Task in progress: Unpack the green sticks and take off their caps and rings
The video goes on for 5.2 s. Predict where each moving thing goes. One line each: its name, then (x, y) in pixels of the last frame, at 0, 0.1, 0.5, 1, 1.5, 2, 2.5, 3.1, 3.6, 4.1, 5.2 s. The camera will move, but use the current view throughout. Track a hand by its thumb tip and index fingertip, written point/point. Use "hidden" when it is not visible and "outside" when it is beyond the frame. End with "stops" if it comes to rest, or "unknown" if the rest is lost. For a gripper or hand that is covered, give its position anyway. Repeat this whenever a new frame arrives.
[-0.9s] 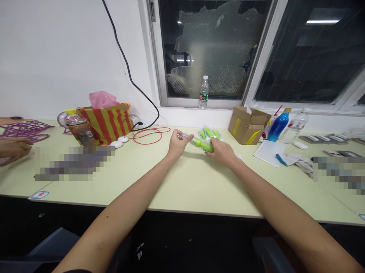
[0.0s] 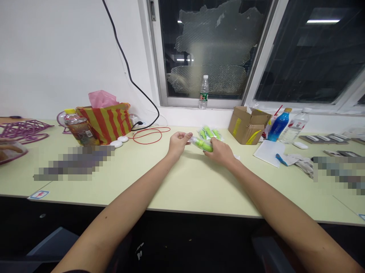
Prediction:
green stick with clear cap: (208, 147) (208, 147) (209, 148) (212, 154) (214, 158) (216, 160) (219, 160) (216, 157) (212, 157) (212, 159) (202, 172)
clear plastic wrapper bag: (212, 149) (212, 149) (212, 149) (217, 159) (219, 162) (219, 162) (220, 161) (217, 158) (215, 160) (213, 160) (202, 176)
left hand: (192, 132)/(188, 136) (194, 133)/(189, 137) (195, 133)/(190, 138) (197, 135)/(195, 139) (201, 138)/(199, 140) (200, 137)/(202, 140) (202, 144)/(204, 144) (200, 144)/(199, 147) (197, 140)/(196, 141) (194, 137)/(193, 137) (202, 145)/(202, 146)
right hand: (206, 151)/(211, 146) (206, 151)/(211, 146) (206, 151)/(211, 147) (204, 140)/(202, 143) (203, 137)/(202, 141) (202, 133)/(201, 137) (202, 134)/(201, 138) (202, 143)/(204, 145) (209, 156)/(207, 154) (208, 157)/(205, 155) (205, 146)/(207, 145)

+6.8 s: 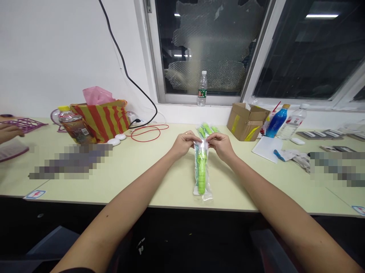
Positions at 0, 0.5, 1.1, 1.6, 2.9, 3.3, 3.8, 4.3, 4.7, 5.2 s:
left hand: (195, 144)/(202, 142) (194, 144)/(203, 143) (195, 144)/(200, 145) (200, 142)/(197, 138) (201, 138)/(196, 141) (201, 139)/(196, 144) (200, 137)/(200, 142) (201, 139)/(194, 145) (200, 139)/(195, 144) (199, 144)/(197, 146)

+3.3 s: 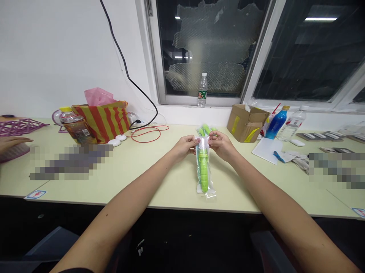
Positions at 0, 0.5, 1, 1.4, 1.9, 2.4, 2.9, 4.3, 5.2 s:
right hand: (208, 143)/(211, 136) (205, 142)/(205, 146) (207, 142)/(208, 145) (208, 142)/(207, 145) (209, 143)/(207, 144) (210, 144)/(209, 146) stops

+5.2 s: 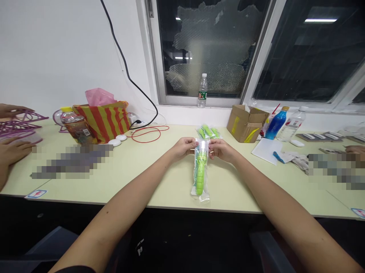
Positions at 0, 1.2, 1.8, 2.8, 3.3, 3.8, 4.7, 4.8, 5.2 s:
green stick with clear cap: (201, 167) (199, 149) (217, 126) (214, 132) stops
clear plastic wrapper bag: (201, 169) (200, 151) (217, 127) (215, 133) stops
left hand: (199, 144)/(195, 147) (188, 132)/(186, 139) (187, 143)/(185, 141) (191, 146)/(190, 144) (188, 144)/(191, 142) (190, 148)/(188, 149) stops
right hand: (209, 148)/(209, 148) (199, 154)/(198, 153) (218, 130)/(218, 132) (204, 154)/(207, 157) (207, 152)/(209, 155) (207, 152)/(209, 155) (207, 152)/(209, 156) (207, 152)/(209, 155) (214, 141)/(216, 144)

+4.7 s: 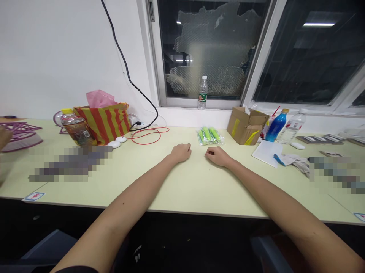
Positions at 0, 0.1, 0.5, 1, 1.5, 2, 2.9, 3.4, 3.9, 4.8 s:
green stick with clear cap: (214, 135) (214, 135) (214, 135) (214, 135) (222, 127) (209, 137) (214, 155) (214, 157) (214, 158) (217, 156)
clear plastic wrapper bag: (216, 136) (216, 136) (216, 136) (216, 136) (222, 128) (208, 137) (214, 157) (215, 159) (216, 159) (218, 156)
left hand: (190, 150)/(189, 151) (190, 150)/(189, 151) (190, 150)/(189, 151) (190, 147)/(192, 148) (191, 147)/(193, 149) (198, 142)/(193, 129) (195, 146)/(197, 138) (199, 151)/(199, 145) (197, 151)/(199, 145) (194, 147)/(197, 148)
right hand: (207, 155)/(209, 158) (207, 155)/(209, 158) (214, 143)/(216, 147) (219, 136)/(223, 139) (230, 130)/(235, 130) (224, 138)/(221, 137) (210, 157)/(208, 155) (209, 154)/(205, 151) (209, 155)/(205, 153) (212, 151)/(210, 154)

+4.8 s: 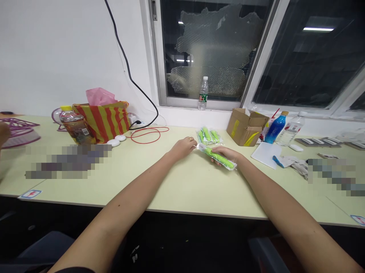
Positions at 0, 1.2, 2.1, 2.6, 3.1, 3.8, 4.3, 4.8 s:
left hand: (194, 147)/(197, 148) (196, 148)/(197, 149) (189, 138)/(188, 141) (188, 142)/(188, 137) (187, 144)/(192, 138) (191, 141)/(189, 137) (191, 140)/(188, 136) (193, 146)/(194, 145)
right hand: (212, 152)/(210, 154) (208, 157)/(205, 156) (209, 157)/(202, 152) stops

